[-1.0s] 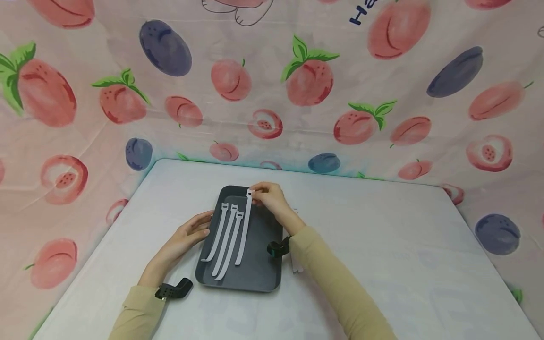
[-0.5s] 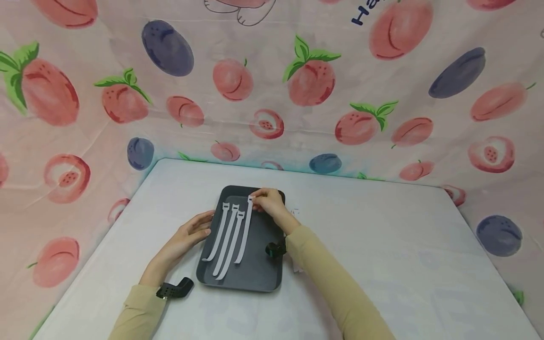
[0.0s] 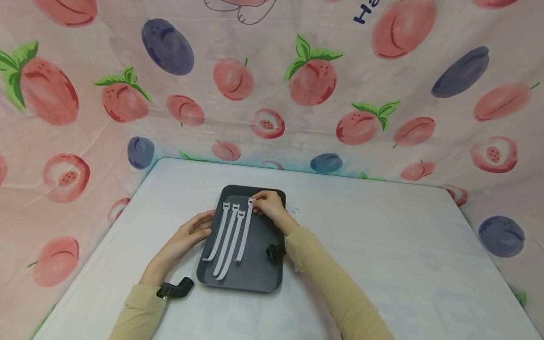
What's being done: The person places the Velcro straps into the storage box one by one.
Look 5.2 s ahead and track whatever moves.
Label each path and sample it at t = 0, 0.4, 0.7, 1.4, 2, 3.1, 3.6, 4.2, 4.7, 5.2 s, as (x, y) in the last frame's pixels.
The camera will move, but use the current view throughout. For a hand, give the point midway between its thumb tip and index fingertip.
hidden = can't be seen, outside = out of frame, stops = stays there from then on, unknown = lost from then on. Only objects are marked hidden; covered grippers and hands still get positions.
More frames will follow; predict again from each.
right hand: (253, 200) (253, 201) (252, 203) (252, 204) (258, 204) (279, 208) (295, 207) (307, 206) (307, 204) (301, 203)

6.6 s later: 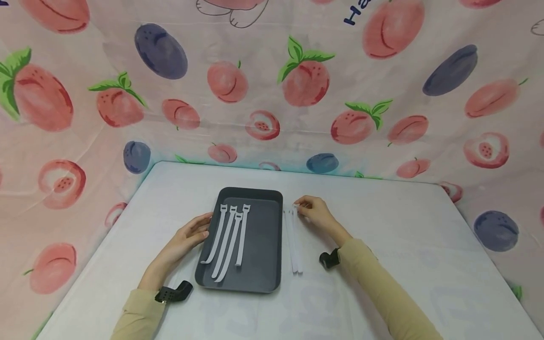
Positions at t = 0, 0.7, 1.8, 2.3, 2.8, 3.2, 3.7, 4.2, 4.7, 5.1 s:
white Velcro strap: (297, 241) (296, 239) (301, 239) (303, 239) (305, 240) (308, 237) (306, 233) (292, 235) (272, 239) (260, 239)
right hand: (297, 205) (297, 204) (307, 203) (310, 204) (313, 204) (318, 197) (317, 193) (305, 193) (283, 195) (271, 194)

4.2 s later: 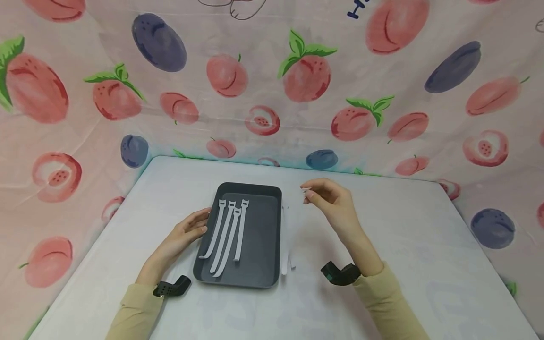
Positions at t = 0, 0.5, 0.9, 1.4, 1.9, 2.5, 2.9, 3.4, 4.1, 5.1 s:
white Velcro strap: (292, 231) (272, 235) (260, 235) (251, 237) (249, 239) (247, 243) stops
right hand: (305, 190) (283, 192) (271, 190) (263, 192) (259, 198) (252, 205) (252, 208) (252, 211) (253, 211) (257, 211)

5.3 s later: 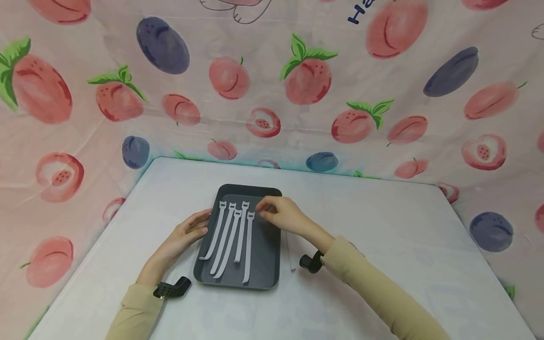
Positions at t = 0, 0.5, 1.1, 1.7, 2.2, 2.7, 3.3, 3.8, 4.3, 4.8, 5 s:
right hand: (259, 212) (266, 217) (285, 216) (294, 208) (296, 206) (292, 205) (288, 204) (289, 203) (290, 201) (293, 197) (294, 196)

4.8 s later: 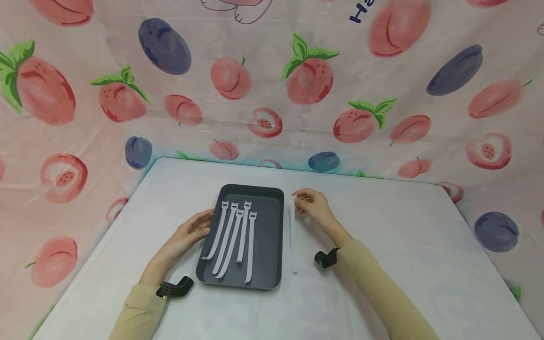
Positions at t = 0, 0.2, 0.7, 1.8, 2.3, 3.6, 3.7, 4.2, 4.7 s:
white Velcro strap: (292, 234) (293, 234) (296, 232) (294, 223) (281, 221) (263, 232) stops
right hand: (295, 197) (296, 196) (300, 193) (299, 181) (287, 179) (269, 191) (269, 192) (268, 195) (268, 198)

